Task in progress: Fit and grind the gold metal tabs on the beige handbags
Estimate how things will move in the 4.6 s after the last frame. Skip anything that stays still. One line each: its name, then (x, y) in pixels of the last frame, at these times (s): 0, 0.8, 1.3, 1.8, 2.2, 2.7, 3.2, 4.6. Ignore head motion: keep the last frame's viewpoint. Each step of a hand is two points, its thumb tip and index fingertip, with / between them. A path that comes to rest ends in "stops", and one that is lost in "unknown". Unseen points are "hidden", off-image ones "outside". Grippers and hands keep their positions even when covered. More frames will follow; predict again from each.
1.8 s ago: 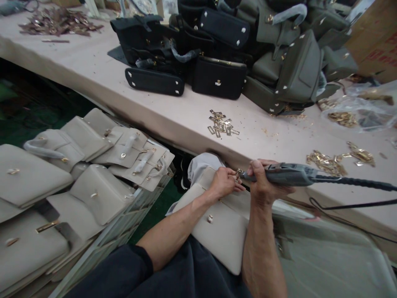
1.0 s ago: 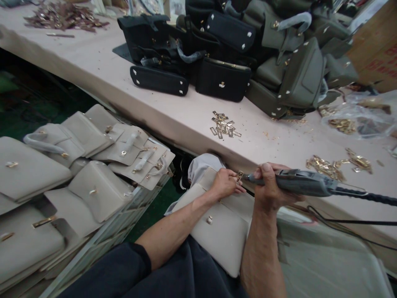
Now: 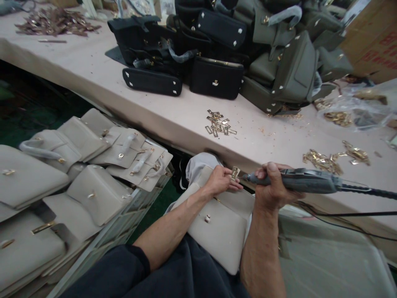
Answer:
grey corded electric rotary tool: (297, 180) (316, 184) (319, 184) (326, 187) (320, 183) (320, 183) (319, 183) (294, 145)
beige handbag: (215, 224) (217, 223) (217, 223) (216, 223) (217, 224) (219, 225) (217, 226) (217, 216)
left hand: (236, 179)/(239, 181) (239, 177)/(239, 182) (240, 178)/(238, 175) (239, 177)/(236, 178) (239, 178)/(239, 179) (242, 178)/(244, 179) (243, 178)/(244, 183) (244, 172)/(240, 179)
right hand: (271, 164)/(271, 171) (294, 166)/(292, 174) (296, 166)/(294, 174) (304, 167)/(300, 175) (299, 164)/(296, 172) (299, 165)/(296, 173) (297, 165)/(295, 173) (292, 139)/(310, 146)

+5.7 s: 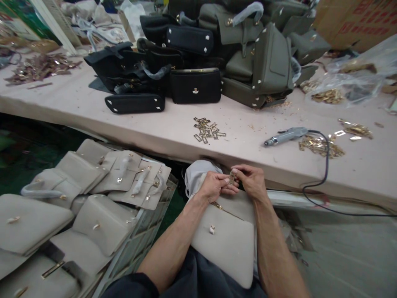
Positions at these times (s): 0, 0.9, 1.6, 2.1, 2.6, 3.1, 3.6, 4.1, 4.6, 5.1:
grey corded electric rotary tool: (287, 136) (287, 136) (287, 136) (303, 134) (319, 148) (309, 151) (308, 150) (307, 150) (308, 152) (309, 153)
right hand: (233, 170)/(232, 169) (234, 177)/(230, 171) (276, 147)/(279, 144) (301, 127)/(310, 130) (324, 137)/(324, 139) (310, 138)/(311, 144) (308, 138)/(310, 143) (307, 139)/(309, 142) (308, 139)/(309, 144) (309, 142)/(309, 145)

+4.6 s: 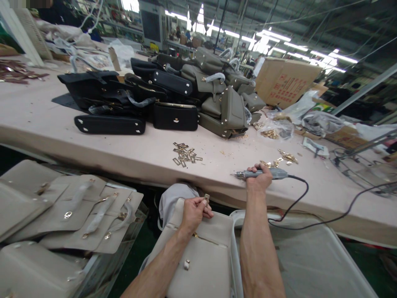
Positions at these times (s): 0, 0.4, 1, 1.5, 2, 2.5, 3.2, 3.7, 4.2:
grey corded electric rotary tool: (262, 174) (263, 175) (264, 175) (254, 188) (242, 189) (228, 191) (227, 188) (263, 173) hidden
beige handbag: (196, 260) (196, 260) (197, 259) (196, 266) (196, 266) (196, 265) (195, 263) (200, 249) (206, 228)
right hand: (261, 165)/(262, 168) (262, 167)/(262, 169) (263, 166)/(264, 169) (243, 179)/(246, 181) (228, 181)/(230, 183) (212, 185)/(215, 188) (208, 185)/(213, 190) (258, 165)/(259, 168) unknown

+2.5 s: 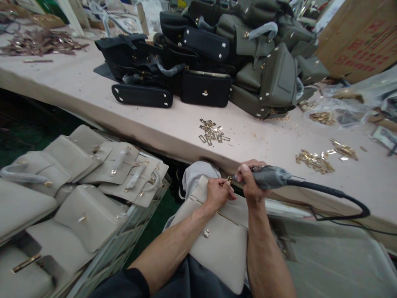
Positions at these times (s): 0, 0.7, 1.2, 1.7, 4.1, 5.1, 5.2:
grey corded electric rotary tool: (264, 176) (262, 173) (312, 163) hidden (316, 138) (325, 156) (326, 159)
beige handbag: (215, 236) (215, 234) (220, 224) (228, 207) hidden (218, 226) (217, 230)
left hand: (232, 182)/(234, 190) (233, 183)/(233, 192) (235, 179)/(234, 187) (239, 177)/(236, 187) unknown
right hand: (244, 167)/(247, 171) (240, 166)/(244, 173) (308, 153)/(307, 158) unknown

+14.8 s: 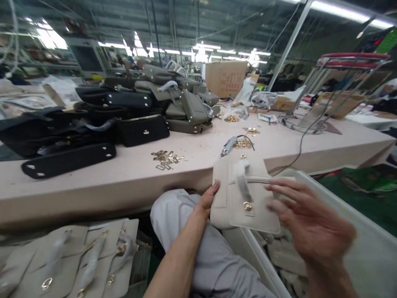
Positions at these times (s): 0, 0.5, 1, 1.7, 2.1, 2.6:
beige handbag: (243, 195) (231, 225) (213, 269) (222, 256) (227, 256) (233, 260)
right hand: (274, 202)/(277, 184) (227, 216)/(224, 181) (218, 222)/(222, 213) (224, 223)/(230, 215) (225, 222)/(231, 215) (231, 222)/(236, 215)

